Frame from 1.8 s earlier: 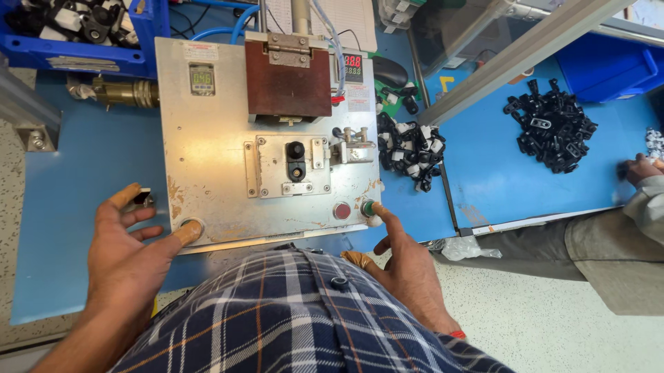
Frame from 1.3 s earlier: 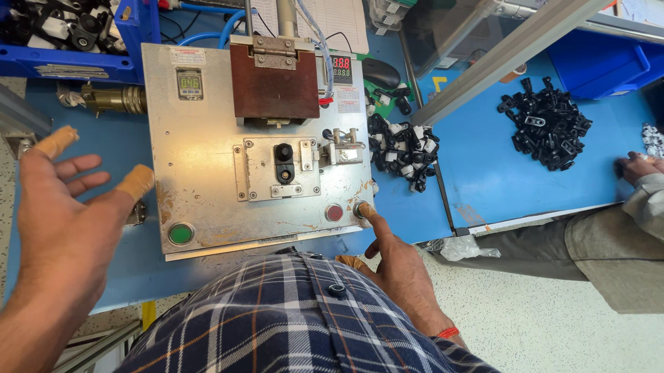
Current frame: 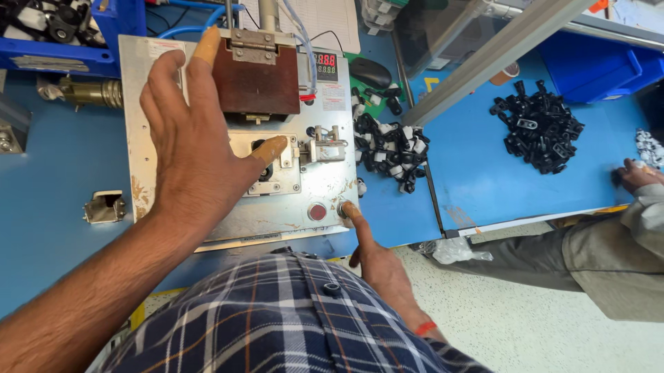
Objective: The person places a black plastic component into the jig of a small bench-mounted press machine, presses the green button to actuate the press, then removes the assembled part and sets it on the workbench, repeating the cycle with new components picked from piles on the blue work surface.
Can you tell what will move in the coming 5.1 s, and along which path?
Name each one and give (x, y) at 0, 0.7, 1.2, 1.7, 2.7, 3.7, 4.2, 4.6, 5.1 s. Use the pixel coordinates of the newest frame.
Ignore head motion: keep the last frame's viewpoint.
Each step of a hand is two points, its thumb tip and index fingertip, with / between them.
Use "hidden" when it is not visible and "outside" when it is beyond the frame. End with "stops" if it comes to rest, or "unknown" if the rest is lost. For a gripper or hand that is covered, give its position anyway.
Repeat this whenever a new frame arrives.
black and white plastic component: (262, 164) (262, 164) (262, 164) (262, 164) (262, 164) (259, 159) (182, 128) (101, 94) hidden
black and white plastic component: (361, 188) (361, 188) (361, 188) (361, 188) (380, 211) (349, 240) (314, 216) (266, 159) (266, 166)
left hand: (278, 147)/(206, 43) (266, 151)/(184, 37) (245, 155)/(158, 30) (240, 153)/(159, 36) (260, 153)/(195, 55) (271, 161)/(273, 71) (274, 145)/(298, 74) (101, 93)/(60, 43) (68, 55)/outside
right hand: (342, 264)/(354, 202) (360, 258)/(353, 204) (366, 227)/(390, 184) (369, 197)/(383, 169) (378, 220)/(376, 201) (353, 228)/(352, 226) (318, 205)/(332, 197) (267, 147)/(276, 134) (270, 151)/(280, 136)

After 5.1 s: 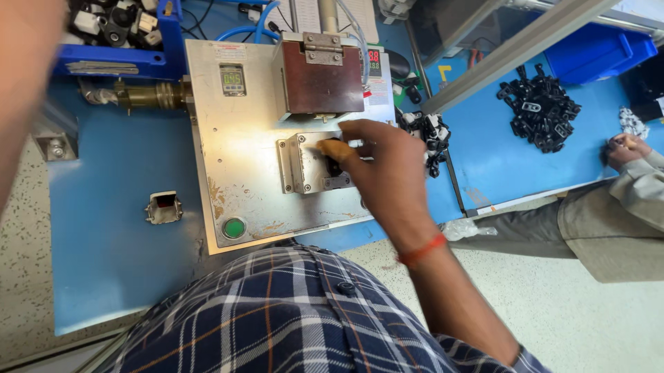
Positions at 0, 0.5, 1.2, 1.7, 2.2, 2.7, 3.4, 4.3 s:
left hand: (128, 60)/outside (291, 181)/(246, 86) (337, 154)/(318, 50) (323, 149)/(282, 36) (314, 150)/(262, 45) (307, 151)/(271, 39) (308, 145)/(275, 44) (346, 181)/(328, 111)
right hand: (336, 149)/(342, 134) (362, 248)/(396, 197) (372, 254)/(391, 197) (387, 232)/(393, 189) (402, 176)/(395, 162) (398, 184)/(397, 166) (378, 186)/(370, 164) (391, 234)/(395, 196)

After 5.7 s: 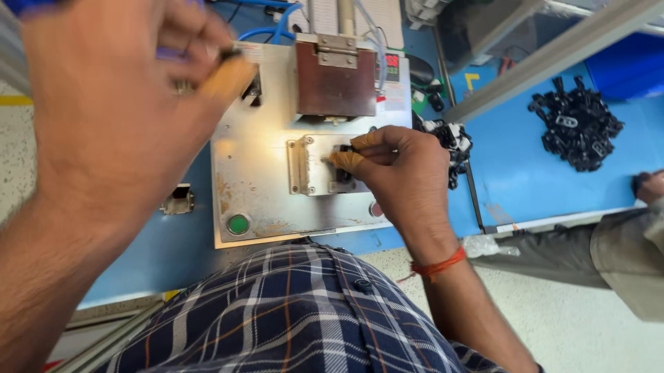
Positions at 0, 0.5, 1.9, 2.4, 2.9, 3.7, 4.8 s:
black and white plastic component: hidden hidden hidden hidden hidden (463, 119) (406, 255)
left hand: (245, 80)/(213, 20) (153, 88)/(120, 32) (350, 150)/(305, 51) (329, 151)/(266, 50) (310, 154)/(270, 41) (319, 145)/(289, 40) (344, 166)/(318, 70)
right hand: (346, 160)/(358, 147) (330, 154)/(343, 136) (391, 259)/(401, 203) (409, 230)/(421, 192) (441, 192)/(451, 180) (447, 126)/(457, 110) (392, 259)/(398, 207)

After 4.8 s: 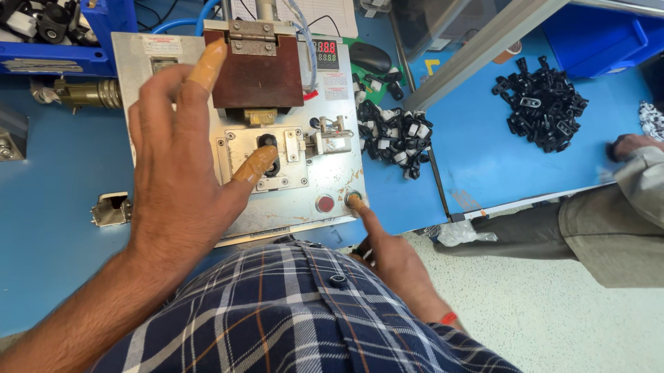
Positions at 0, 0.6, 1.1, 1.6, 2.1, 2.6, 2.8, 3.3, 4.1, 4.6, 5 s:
black and white plastic component: (268, 153) (268, 153) (178, 44) hidden hidden hidden hidden hidden hidden hidden hidden
black and white plastic component: (363, 249) (347, 234) (277, 160) (271, 158) stops
left hand: (273, 159)/(213, 54) (283, 156)/(279, 68) (172, 48)/outside (53, 64)/outside (149, 125)/(81, 49) (267, 160)/(214, 54) (284, 154)/(222, 48) (275, 148)/(210, 62) (256, 145)/(199, 45) (268, 140)/(203, 33) (256, 143)/(187, 35)
right hand: (349, 254)/(353, 199) (359, 223)/(348, 211) (278, 153)/(293, 144) (263, 145)/(275, 133) (325, 244)/(358, 196) (335, 257)/(359, 199) (346, 258)/(361, 200) (344, 252)/(359, 195) (386, 209)/(396, 176) (422, 147)/(435, 137) (410, 135)/(423, 123)

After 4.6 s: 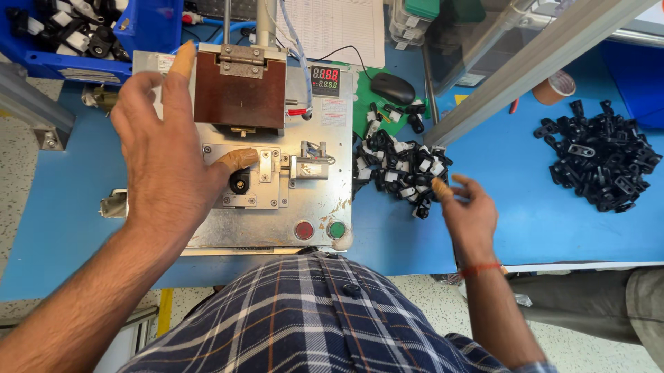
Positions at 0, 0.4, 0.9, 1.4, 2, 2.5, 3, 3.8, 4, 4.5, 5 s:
black and white plastic component: (240, 179) (240, 179) (240, 179) (240, 179) (238, 182) (239, 182) (197, 105) hidden hidden hidden hidden
black and white plastic component: hidden (438, 168) (458, 157) (355, 278) (342, 290) (309, 265) (258, 190) (238, 179) stops
left hand: (250, 161)/(183, 55) (241, 162)/(172, 56) (243, 160)/(183, 63) (253, 165)/(209, 83) (243, 176)/(248, 94) (245, 171)/(260, 94) (180, 88)/outside unknown
right hand: (435, 187)/(453, 178) (428, 172)/(444, 161) (442, 154)/(463, 147) (334, 282)/(344, 221) (325, 289)/(342, 235) (316, 259)/(324, 245) (259, 179)/(274, 166) (290, 217)/(318, 202) (293, 264)/(335, 224) (308, 282)/(346, 225) (321, 284)/(344, 226)

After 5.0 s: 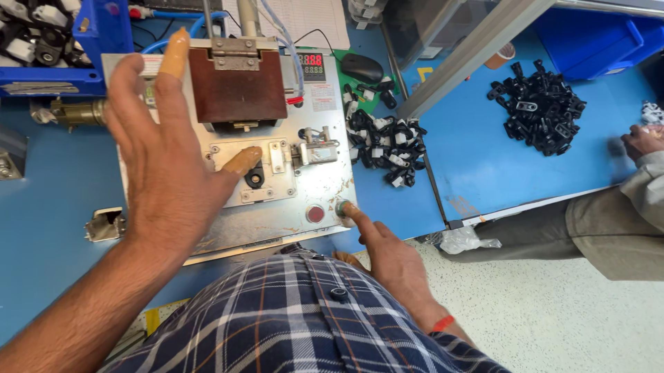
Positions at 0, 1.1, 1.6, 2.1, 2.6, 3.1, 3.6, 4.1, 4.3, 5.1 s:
black and white plastic component: hidden hidden hidden hidden (402, 160) (387, 189) (361, 231) (359, 264) (348, 250) (348, 260)
left hand: (253, 155)/(176, 42) (253, 154)/(172, 49) (247, 157)/(160, 49) (227, 161)/(151, 51) (233, 157)/(153, 45) (249, 154)/(167, 59) (267, 161)/(257, 61) (265, 178)/(272, 85) (263, 176)/(272, 87) (262, 152)/(284, 68)
right hand: (338, 259)/(348, 202) (341, 258)/(349, 204) (368, 234)/(392, 181) (391, 213)/(410, 184) (395, 168)/(407, 151) (406, 186)/(387, 178) (357, 238)/(364, 209) (350, 266)/(353, 213) (350, 245)/(344, 224) (357, 255)/(352, 240)

